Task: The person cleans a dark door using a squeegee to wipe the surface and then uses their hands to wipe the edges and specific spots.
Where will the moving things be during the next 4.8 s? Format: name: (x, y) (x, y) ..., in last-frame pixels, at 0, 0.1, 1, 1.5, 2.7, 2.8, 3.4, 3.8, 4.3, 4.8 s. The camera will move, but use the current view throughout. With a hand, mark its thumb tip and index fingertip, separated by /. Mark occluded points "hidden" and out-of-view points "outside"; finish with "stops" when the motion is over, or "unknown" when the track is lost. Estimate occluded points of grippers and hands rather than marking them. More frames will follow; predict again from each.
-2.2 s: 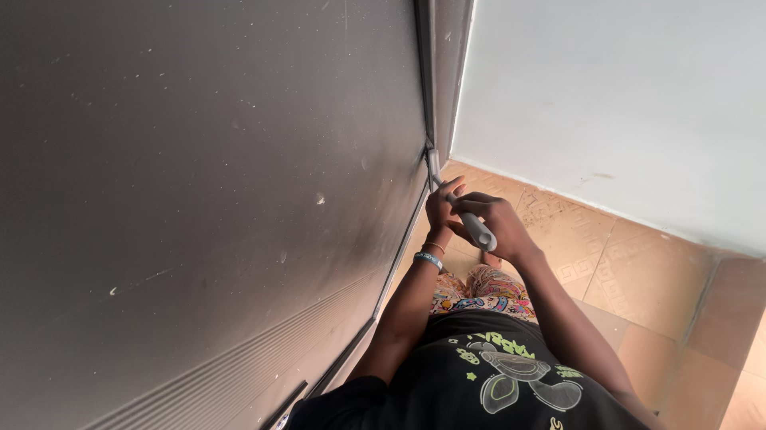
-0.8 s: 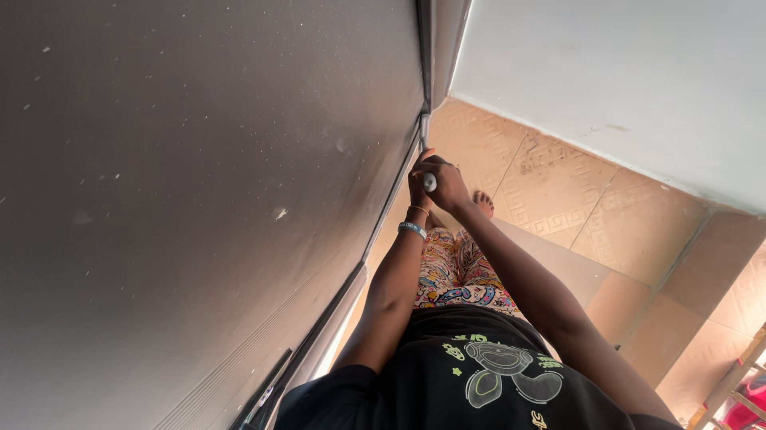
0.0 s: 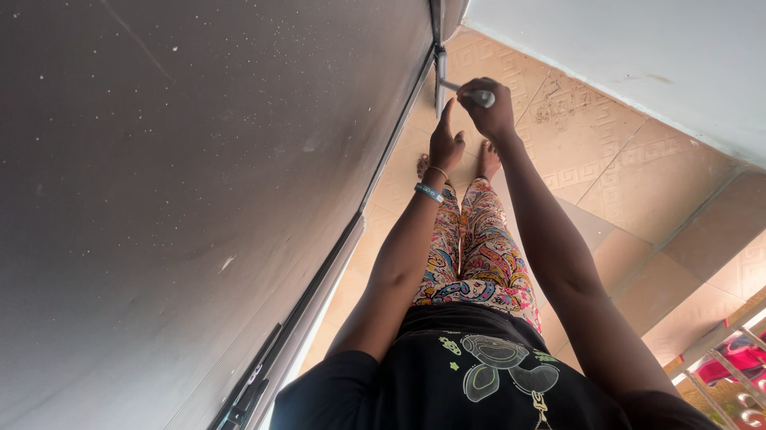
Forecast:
grey long-handled squeegee brush: (456, 88) (451, 98) (487, 97) (489, 96) (500, 124) (502, 122) (493, 128) (519, 164) (498, 137) (491, 142)
left hand: (462, 133)/(449, 98) (466, 137)/(445, 104) (502, 111)/(501, 96) (498, 109)/(500, 92) (500, 109)/(506, 117) (502, 110)/(506, 117) (501, 131)/(509, 135) (526, 162)/(533, 165) (508, 140)/(508, 150) (492, 141)/(502, 152)
right hand: (461, 99)/(462, 93) (458, 116)/(458, 109) (498, 128)/(504, 127) (498, 119)/(500, 121) (532, 161)/(533, 155) (536, 174)/(538, 165) (496, 153)/(498, 157) (565, 196)/(562, 211) (514, 199)/(518, 194) (502, 189)/(504, 186)

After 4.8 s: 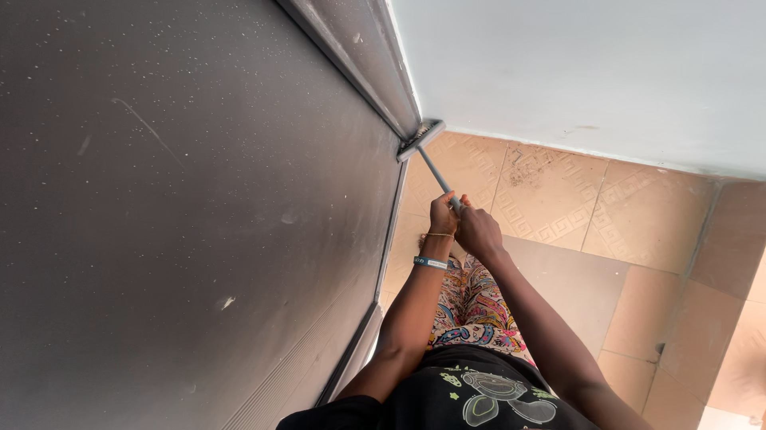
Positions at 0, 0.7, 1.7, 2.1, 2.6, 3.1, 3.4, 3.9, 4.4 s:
left hand: (452, 188)/(463, 194) (446, 184)/(461, 181) (458, 197)/(451, 180) (458, 166)/(442, 155) (438, 140)/(428, 135) (428, 131)/(427, 130) (430, 135)/(429, 130) (428, 144)/(423, 137) (435, 138)/(422, 133)
right hand: (463, 225)/(465, 221) (471, 216)/(465, 215) (458, 203)/(464, 201) (464, 230)/(465, 231) (441, 279)/(447, 258) (466, 262)/(457, 251) (479, 268)/(460, 254) (479, 279)/(469, 268) (466, 293)/(466, 271)

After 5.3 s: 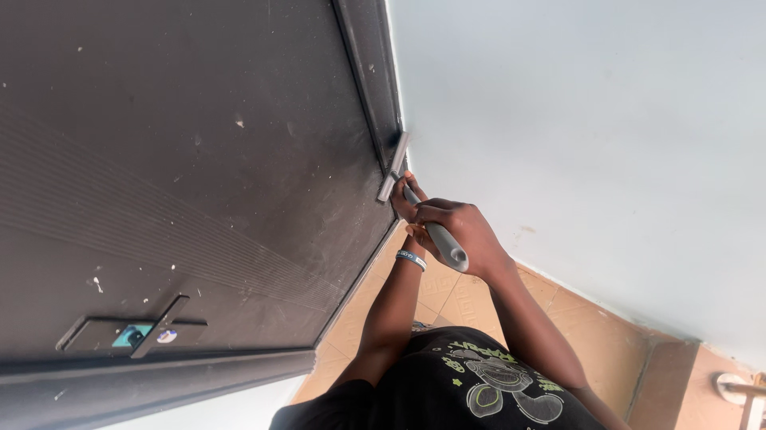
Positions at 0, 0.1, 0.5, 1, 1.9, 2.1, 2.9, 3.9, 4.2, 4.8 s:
grey long-handled squeegee brush: (416, 203) (416, 205) (418, 206) (417, 214) (440, 188) (453, 183) (471, 188) (462, 199) (457, 193) (466, 191)
left hand: (407, 172)/(412, 175) (405, 169)/(410, 171) (406, 168)/(410, 170) (395, 170)/(411, 167) (436, 155)/(429, 155) (448, 155)/(440, 151) (441, 152)/(451, 158) (440, 158)/(450, 156) (441, 158)/(450, 158) (440, 146)/(453, 144)
right hand: (413, 238)/(418, 228) (422, 244)/(420, 232) (429, 241)/(427, 231) (419, 252)/(426, 241) (463, 218)/(468, 223) (470, 219)/(484, 213) (507, 201)/(528, 209) (481, 232)/(502, 246) (473, 228)/(493, 238) (472, 225)/(495, 231)

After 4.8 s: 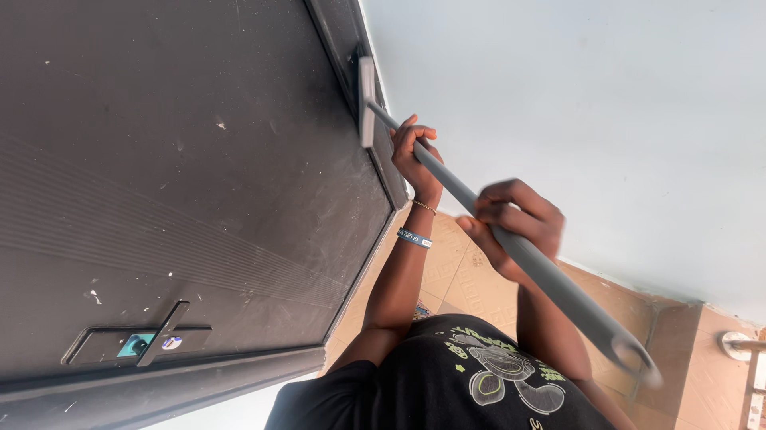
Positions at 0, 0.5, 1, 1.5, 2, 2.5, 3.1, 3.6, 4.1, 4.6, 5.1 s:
grey long-handled squeegee brush: (450, 182) (452, 187) (455, 182) (422, 155) (373, 43) (390, 16) (360, 95) (400, 119) (418, 113) (400, 129) (402, 145)
left hand: (423, 139)/(435, 136) (426, 144)/(439, 142) (426, 138)/(438, 135) (413, 130)/(411, 125) (366, 83)/(361, 67) (373, 64)/(365, 49) (373, 117)/(367, 111) (386, 125)/(385, 118) (389, 124)/(385, 113) (380, 136)/(379, 125) (381, 150)/(380, 139)
right hand: (457, 215)/(480, 218) (457, 226)/(480, 224) (460, 213)/(480, 208) (419, 168)/(434, 154) (374, 7)/outside unknown

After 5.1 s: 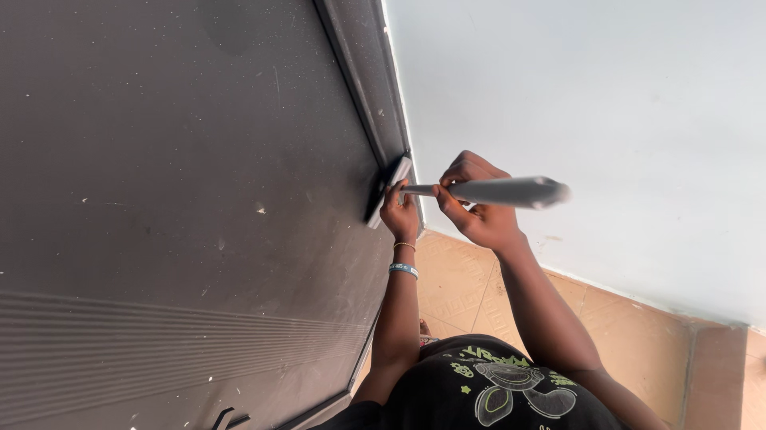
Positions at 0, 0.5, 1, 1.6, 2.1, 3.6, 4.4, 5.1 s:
grey long-handled squeegee brush: (436, 191) (440, 196) (438, 191) (426, 197) (418, 196) (417, 207) (419, 208) (431, 204)
left hand: (408, 190)/(404, 181) (412, 195)/(404, 185) (415, 186)/(409, 174) (420, 184)/(413, 177) (409, 198)/(412, 188) (406, 194)/(416, 193) (415, 198)/(421, 195) (430, 199)/(423, 196)
right hand: (432, 192)/(445, 193) (437, 207)/(445, 202) (429, 200)/(441, 199) (413, 208)/(425, 201) (409, 203)/(419, 200) (408, 208)/(420, 212) (408, 202)/(423, 209) (419, 191)/(440, 203)

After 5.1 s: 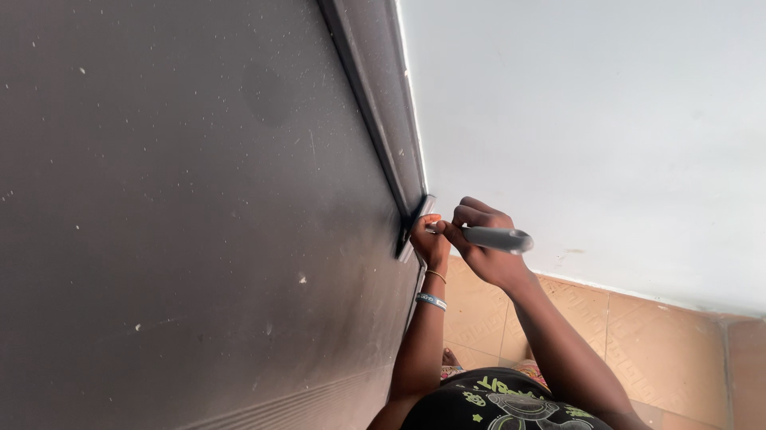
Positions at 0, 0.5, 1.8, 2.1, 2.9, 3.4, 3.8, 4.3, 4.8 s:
grey long-handled squeegee brush: (450, 231) (470, 221) (472, 212) (471, 213) (478, 213) (476, 221) (479, 229) (474, 235) (480, 245)
left hand: (446, 222)/(438, 219) (459, 215)/(451, 215) (473, 216)/(464, 209) (474, 214)/(468, 210) (480, 217)/(473, 210) (478, 225)/(467, 223) (481, 231)/(485, 233) (463, 229)/(473, 225) (476, 241)/(477, 233)
right hand: (440, 225)/(462, 235) (467, 209)/(485, 219) (462, 197)/(483, 205) (459, 195)/(478, 204) (470, 193)/(490, 205) (471, 204)/(489, 214) (477, 213)/(493, 221) (474, 237)/(481, 232) (491, 252)/(489, 246)

